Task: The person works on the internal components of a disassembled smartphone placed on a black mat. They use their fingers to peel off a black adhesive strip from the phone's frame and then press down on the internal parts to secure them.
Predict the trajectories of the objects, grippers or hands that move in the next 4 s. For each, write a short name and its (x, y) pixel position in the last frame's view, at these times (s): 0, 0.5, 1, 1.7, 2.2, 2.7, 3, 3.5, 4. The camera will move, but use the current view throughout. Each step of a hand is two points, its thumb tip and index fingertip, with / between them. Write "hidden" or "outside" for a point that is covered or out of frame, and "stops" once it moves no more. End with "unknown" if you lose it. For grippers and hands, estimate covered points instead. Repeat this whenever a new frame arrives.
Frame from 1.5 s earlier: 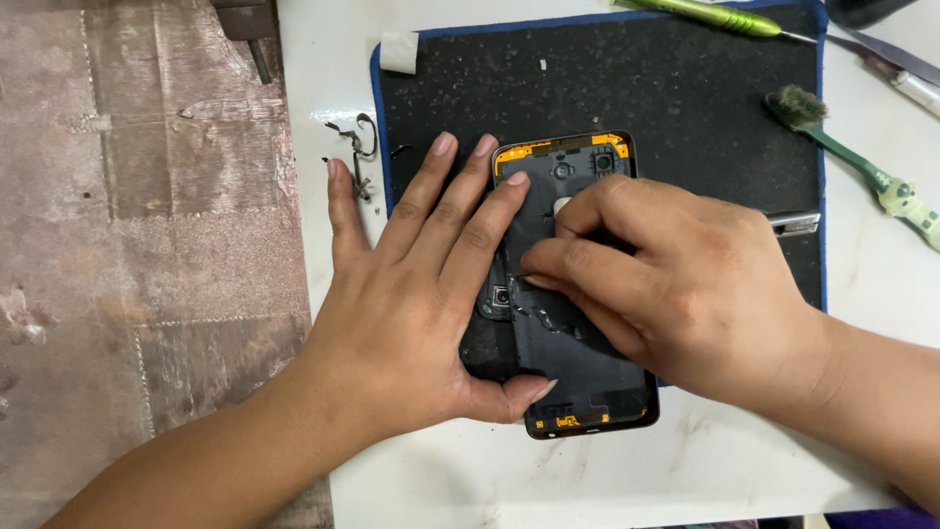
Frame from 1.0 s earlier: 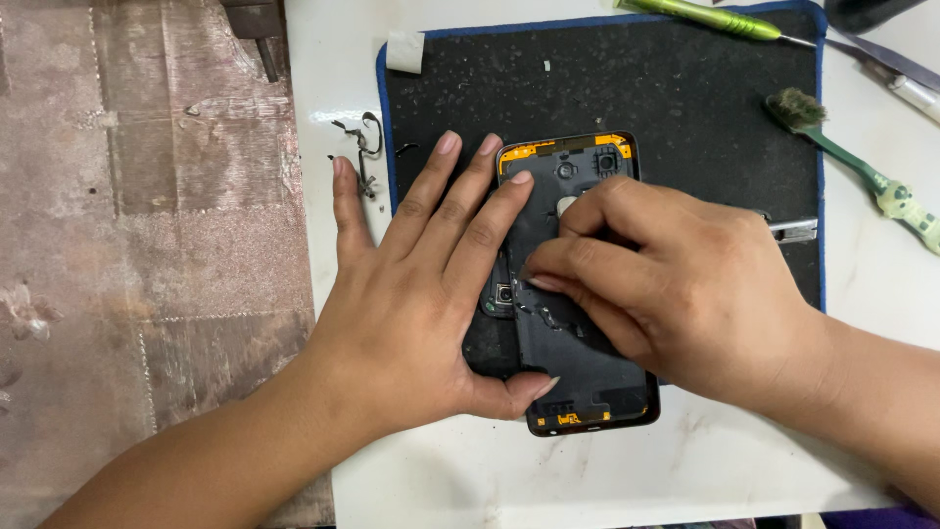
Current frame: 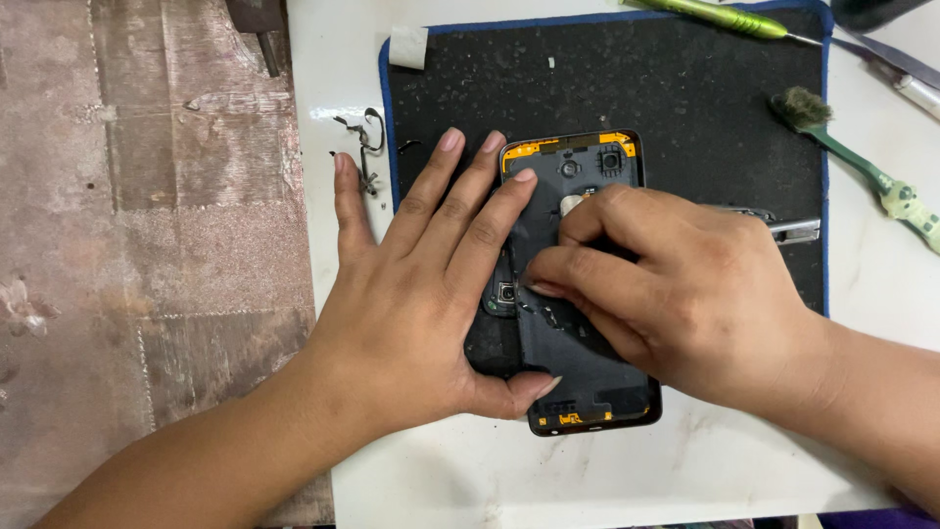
black phone back housing with orange contacts: (582, 284) (582, 281) (589, 269) (591, 262) stops
silver metal tweezers: (795, 232) (827, 232) (833, 234) (807, 248) (809, 244) (806, 236) (804, 237) (810, 237) (809, 230)
black adhesive strip: (549, 314) (546, 306) (546, 306) (556, 291) stops
left hand: (548, 400)/(510, 179) (549, 392)/(512, 179) (550, 413)/(520, 195) (554, 416)/(524, 194) stops
right hand: (565, 299)/(545, 269) (585, 274)/(571, 255) (591, 255)/(573, 227) (566, 262)/(566, 240) (571, 269)/(563, 245) (567, 273)/(556, 250) stops

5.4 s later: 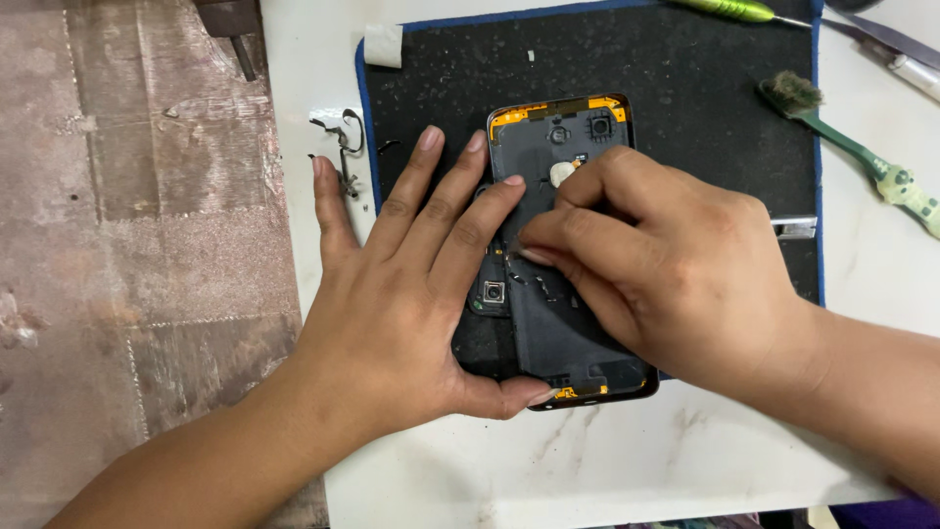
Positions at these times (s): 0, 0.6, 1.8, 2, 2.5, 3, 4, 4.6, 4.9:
silver metal tweezers: (793, 228) (794, 228) (801, 209) (826, 208) (787, 228) stops
left hand: (540, 414)/(500, 189) (546, 409)/(500, 188) (548, 407)/(498, 190) (544, 407)/(498, 188) (543, 417)/(503, 189) (531, 303)/(493, 290) (545, 439)/(507, 192) (535, 436)/(501, 197) (536, 433)/(503, 197)
right hand: (552, 263)/(538, 236) (557, 265)/(540, 238) (576, 286)/(539, 261) (576, 262)/(549, 245) (554, 272)/(544, 249) (576, 287)/(543, 274) (562, 282)/(538, 255) (565, 286)/(535, 263) (564, 285)/(538, 263)

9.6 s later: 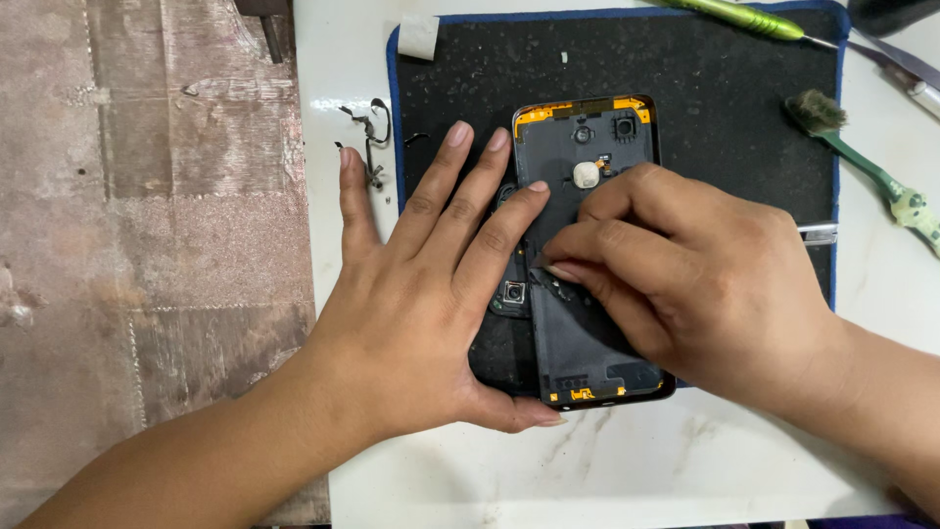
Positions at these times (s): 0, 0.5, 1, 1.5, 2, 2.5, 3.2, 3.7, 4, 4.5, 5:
silver metal tweezers: (817, 235) (813, 226) (841, 216) (811, 230) (817, 230) (812, 244) (813, 239) (810, 236) (807, 244) (801, 234) (793, 210)
black adhesive strip: (560, 289) (559, 297) (561, 292) (555, 282) (561, 289) (559, 289) (558, 291) (556, 289) (555, 290) (537, 301) (545, 305)
left hand: (549, 435)/(526, 190) (545, 437)/(522, 192) (543, 425)/(519, 189) (546, 414)/(521, 179) (555, 441)/(523, 184) (554, 430)/(524, 184) stops
right hand: (577, 277)/(566, 254) (570, 282)/(566, 258) (603, 275)/(570, 247) (587, 280)/(548, 251) (582, 281)/(557, 261) (580, 271)/(555, 246) (583, 279)/(551, 257) (578, 280)/(553, 260) (574, 279)/(554, 262) (557, 286)/(550, 262) (556, 288)/(558, 271)

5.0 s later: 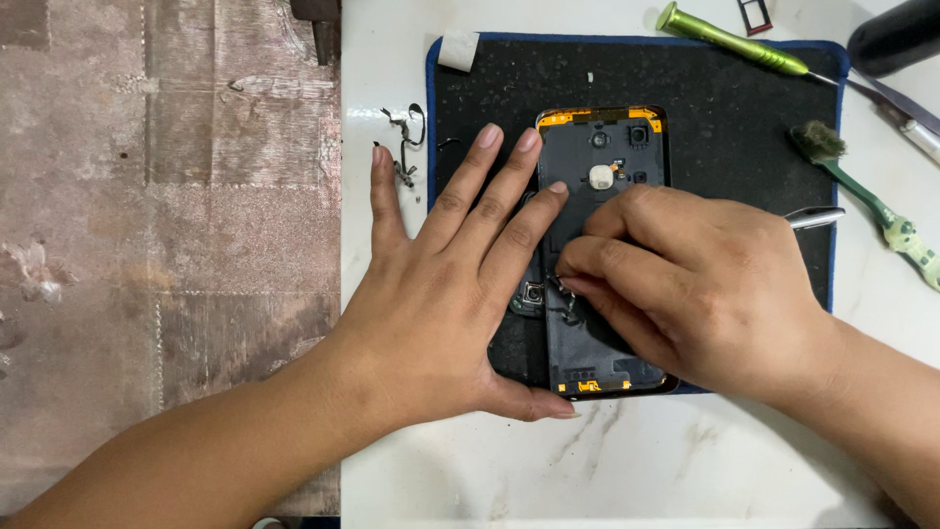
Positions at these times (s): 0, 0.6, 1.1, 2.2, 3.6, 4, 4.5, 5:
silver metal tweezers: (812, 217) (816, 204) (814, 198) (802, 191) (820, 253) (819, 240) (820, 256) (818, 262)
black adhesive strip: (568, 301) (580, 310) (584, 319) (577, 342) (584, 312) (568, 293) stops
left hand: (565, 427)/(544, 192) (565, 418)/(546, 189) (562, 424)/(542, 191) (562, 416)/(540, 184) (558, 406)/(549, 172) stops
right hand: (580, 285)/(584, 268) (589, 290)/(590, 274) (590, 300)/(593, 284) (624, 359)/(608, 331) (605, 298)/(572, 269) stops

